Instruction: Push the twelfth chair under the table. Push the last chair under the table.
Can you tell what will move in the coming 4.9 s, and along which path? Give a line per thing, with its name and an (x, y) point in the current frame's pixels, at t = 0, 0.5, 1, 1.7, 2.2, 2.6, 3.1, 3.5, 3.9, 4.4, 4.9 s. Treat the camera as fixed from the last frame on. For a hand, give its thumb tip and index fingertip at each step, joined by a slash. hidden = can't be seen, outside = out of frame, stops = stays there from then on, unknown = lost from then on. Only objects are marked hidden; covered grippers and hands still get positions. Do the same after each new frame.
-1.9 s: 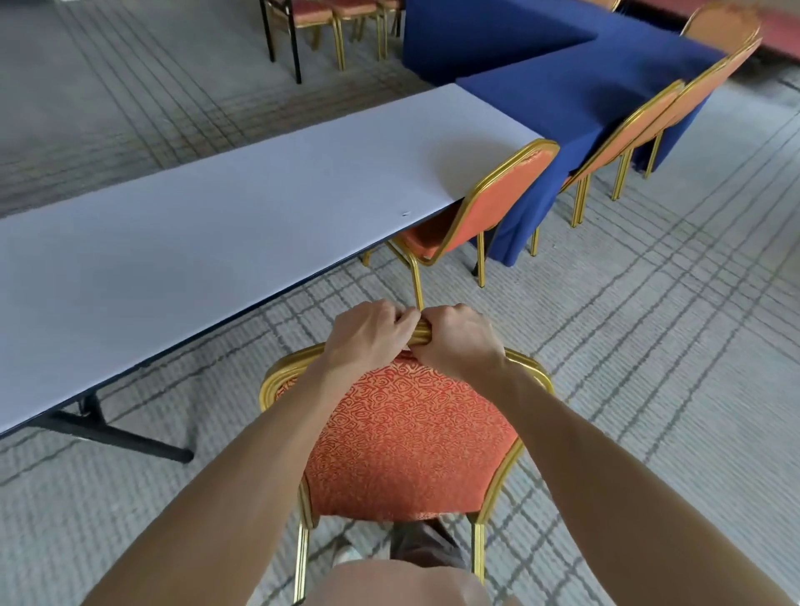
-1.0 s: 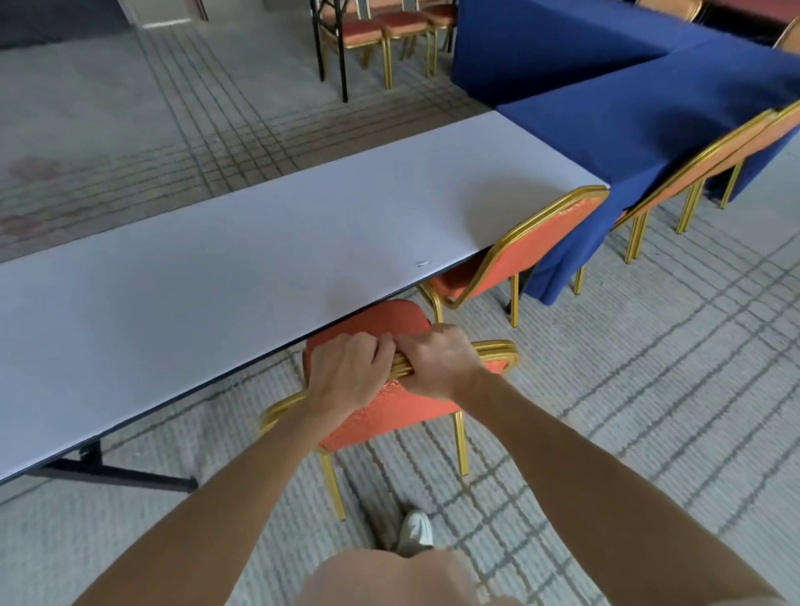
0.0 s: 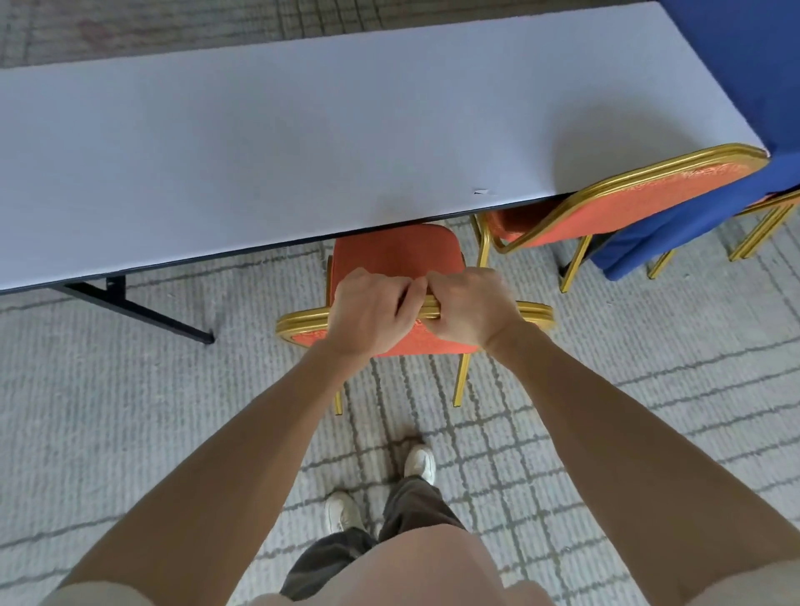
orange banquet chair with gold frame: (402, 327) (428, 322) (416, 301) (426, 258) (474, 213) (467, 221) (451, 211) (451, 204) (451, 204) hidden hidden
left hand: (417, 274)/(397, 313) (410, 260)/(398, 296) (413, 216)/(397, 246) (435, 214)/(424, 248) (473, 169)/(464, 187) (468, 175)/(458, 193) (450, 174)/(443, 200) (424, 148)/(431, 174) (287, 139)/(306, 160) outside unknown
right hand: (425, 295)/(440, 300) (422, 299)/(444, 299) (417, 249)/(435, 252) (429, 251)/(452, 244) (477, 203)/(483, 196) (472, 208)/(479, 204) (447, 210)/(465, 204) (440, 181)/(449, 187) (306, 147)/(309, 158) outside unknown

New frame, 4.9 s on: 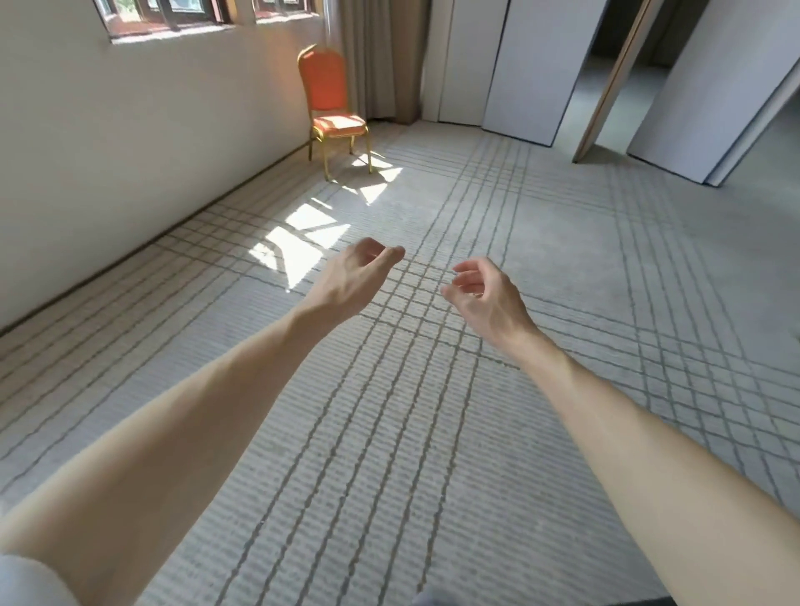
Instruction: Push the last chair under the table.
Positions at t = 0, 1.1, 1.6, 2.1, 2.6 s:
left hand: (401, 248)/(391, 268) (325, 34)/(324, 50) (341, 42)/(338, 53) (362, 19)/(358, 28) (366, 1)/(364, 8)
right hand: (442, 283)/(452, 270) (351, 60)/(357, 57) (361, 55)/(367, 55) (379, 25)/(382, 26) (377, 8)/(381, 10)

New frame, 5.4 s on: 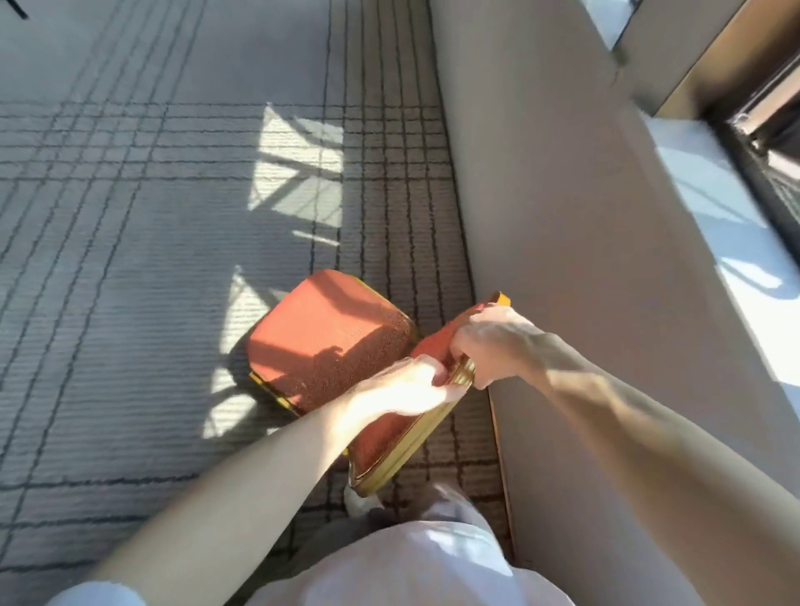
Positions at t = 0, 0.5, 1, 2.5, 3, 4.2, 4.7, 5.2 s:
orange banquet chair with gold frame: (369, 372) (343, 335) (302, 305) (226, 184) (220, 140) (198, 78) (180, 61) (142, 16)
right hand: (478, 377)/(468, 367) (363, 285)/(352, 267) (249, 192)/(257, 180) outside outside/(156, 2) outside outside outside

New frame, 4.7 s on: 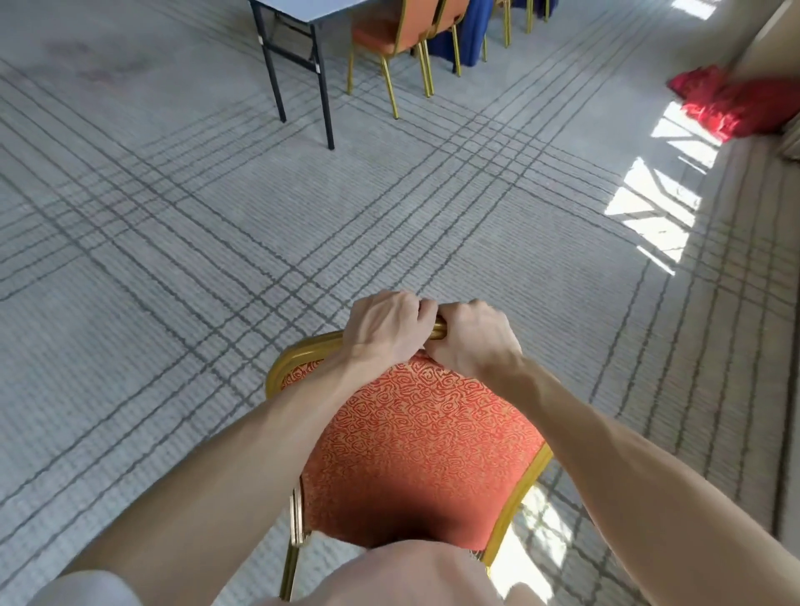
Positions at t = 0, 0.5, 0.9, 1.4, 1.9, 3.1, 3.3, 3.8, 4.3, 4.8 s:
orange banquet chair with gold frame: (410, 444) (418, 287) (410, 237) (409, 172) (422, 124) (421, 36) (425, 31) (436, 8) outside outside
left hand: (428, 294)/(410, 324) (421, 221)/(402, 252) (427, 191)/(414, 216) (427, 110)/(414, 138) (424, 56)/(413, 72) outside/(415, 6) (424, 11)/(421, 20) outside outside outside
right hand: (421, 336)/(434, 326) (419, 263)/(429, 255) (427, 215)/(436, 216) (429, 140)/(431, 140) (423, 74)/(429, 79) (421, 17)/(429, 14) (431, 27)/(437, 25) outside outside outside

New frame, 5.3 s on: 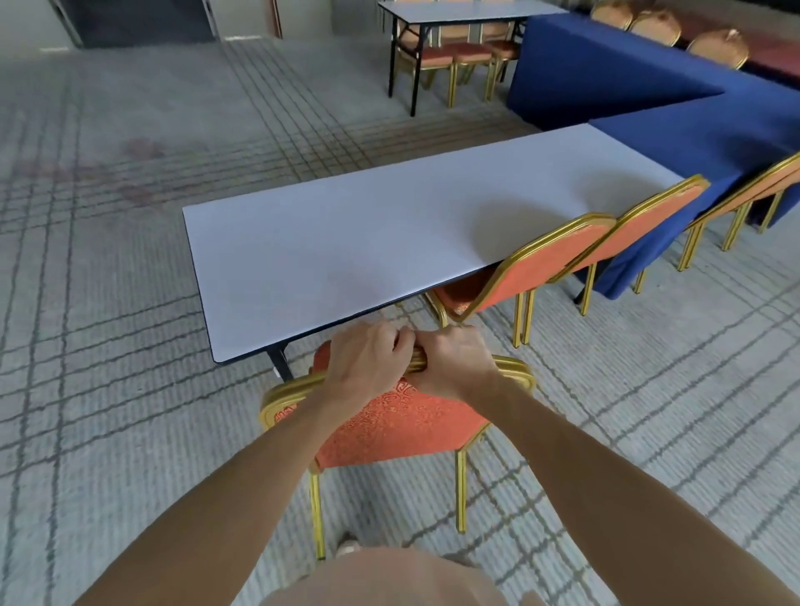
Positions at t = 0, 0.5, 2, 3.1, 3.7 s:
orange banquet chair with gold frame: (390, 415) (457, 393) (428, 325) (428, 280) (417, 278)
left hand: (405, 322)/(388, 356) (425, 343)/(424, 370) (397, 256)/(399, 286) (409, 243)/(410, 266) (404, 258)/(407, 279)
right hand: (410, 362)/(414, 351) (444, 371)/(450, 368) (408, 277)/(426, 278) (424, 264)/(435, 258) (415, 270)/(429, 266)

